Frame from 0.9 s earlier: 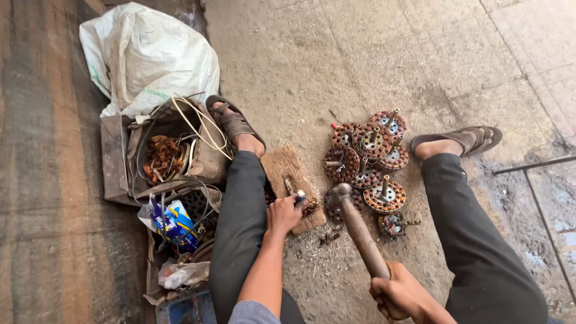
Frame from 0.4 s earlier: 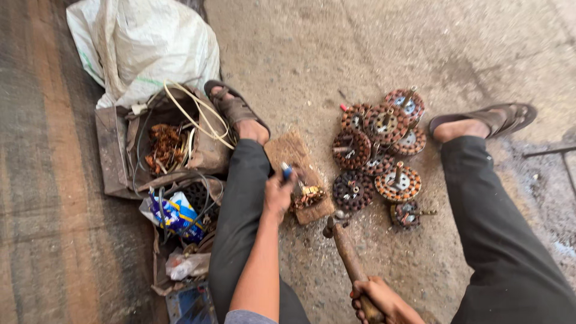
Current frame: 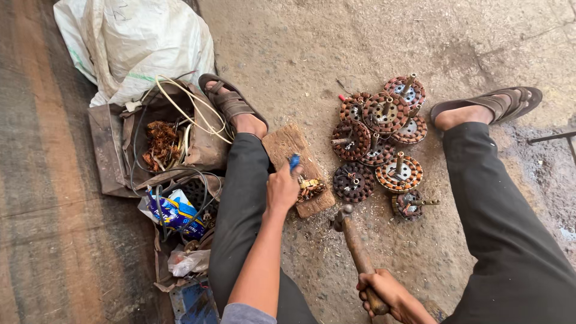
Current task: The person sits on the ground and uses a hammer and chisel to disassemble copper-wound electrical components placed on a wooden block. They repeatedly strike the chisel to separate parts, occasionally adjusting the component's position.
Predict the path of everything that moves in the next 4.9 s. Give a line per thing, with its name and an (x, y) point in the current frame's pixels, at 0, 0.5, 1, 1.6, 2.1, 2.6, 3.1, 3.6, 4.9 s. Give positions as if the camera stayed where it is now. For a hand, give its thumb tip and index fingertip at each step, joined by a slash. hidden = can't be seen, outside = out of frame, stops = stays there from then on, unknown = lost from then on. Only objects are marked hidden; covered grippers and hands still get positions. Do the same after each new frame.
wooden-handled hammer: (359, 254) (361, 254) (365, 252) (366, 253) (365, 202) (496, 219) (376, 275) (388, 216) (370, 229)
blue-handled chisel: (295, 167) (296, 179) (294, 174) (300, 176) (305, 183) (315, 180) (293, 170) (302, 178) (302, 182)
left hand: (298, 172)/(292, 170) (303, 191)/(295, 184) (302, 175)/(295, 171) (308, 180)/(304, 174) (310, 181)/(308, 176) (314, 179)/(316, 172) (303, 173)/(298, 177) (310, 180)/(303, 178) (310, 182)/(308, 177)
right hand: (361, 279)/(362, 286) (362, 277)/(363, 285) (365, 277)/(366, 284) (365, 280)/(367, 286) (364, 276)/(370, 264) (409, 245)/(418, 229) (397, 276)/(399, 271) (403, 295)/(404, 284) (383, 290)/(385, 282)

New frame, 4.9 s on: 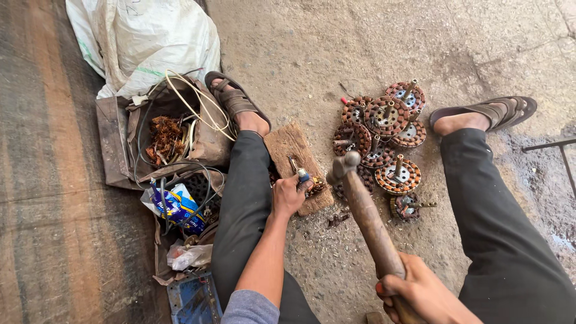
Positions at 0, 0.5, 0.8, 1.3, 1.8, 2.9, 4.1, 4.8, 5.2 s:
wooden-handled hammer: (370, 225) (350, 216) (501, 193) (372, 258) (366, 267) (364, 264) (349, 275) (355, 280) (306, 255)
blue-handled chisel: (303, 180) (311, 186) (314, 182) (307, 176) (287, 166) (316, 165) (359, 179) (369, 184) (370, 193)
copper-wound stator with yellow insulation: (313, 186) (313, 186) (313, 186) (313, 186) (313, 186) (325, 180) (318, 184) stops
dark round stator: (347, 186) (347, 186) (347, 186) (347, 186) (347, 186) (347, 186) (366, 187) (359, 197) (376, 210)
wooden block: (298, 166) (298, 166) (298, 166) (298, 166) (298, 166) (312, 159) stops
left hand: (311, 180)/(310, 176) (303, 184)/(308, 177) (306, 183)/(315, 175) (310, 179)/(306, 176) (289, 163)/(294, 167) (320, 179)/(304, 171) (360, 193)/(346, 181) (370, 196)/(363, 186) (384, 207)/(361, 198)
right hand: (381, 285)/(384, 277) (366, 267)/(371, 259) (388, 257)/(391, 240) (384, 296)/(380, 287) (374, 304)/(375, 302) (371, 298)/(381, 298) (365, 310)/(375, 302) (366, 307)/(371, 302) (345, 287)/(344, 271)

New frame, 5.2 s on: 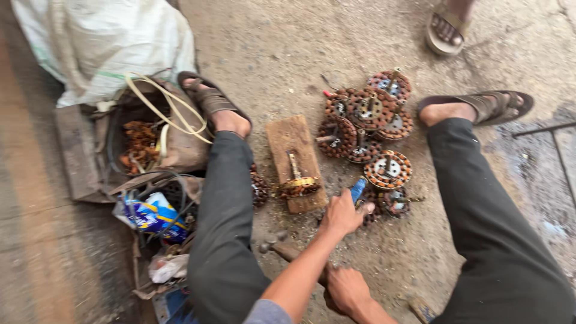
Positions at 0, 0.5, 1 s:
wooden-handled hammer: (295, 257) (316, 253) (341, 265)
blue-handled chisel: (357, 191) (265, 163) (290, 176)
left hand: (372, 205)/(348, 196) (273, 160)/(274, 165) (290, 194)/(282, 182)
right hand: (335, 289)/(335, 272) (336, 281)/(343, 271) (354, 294)/(364, 284)

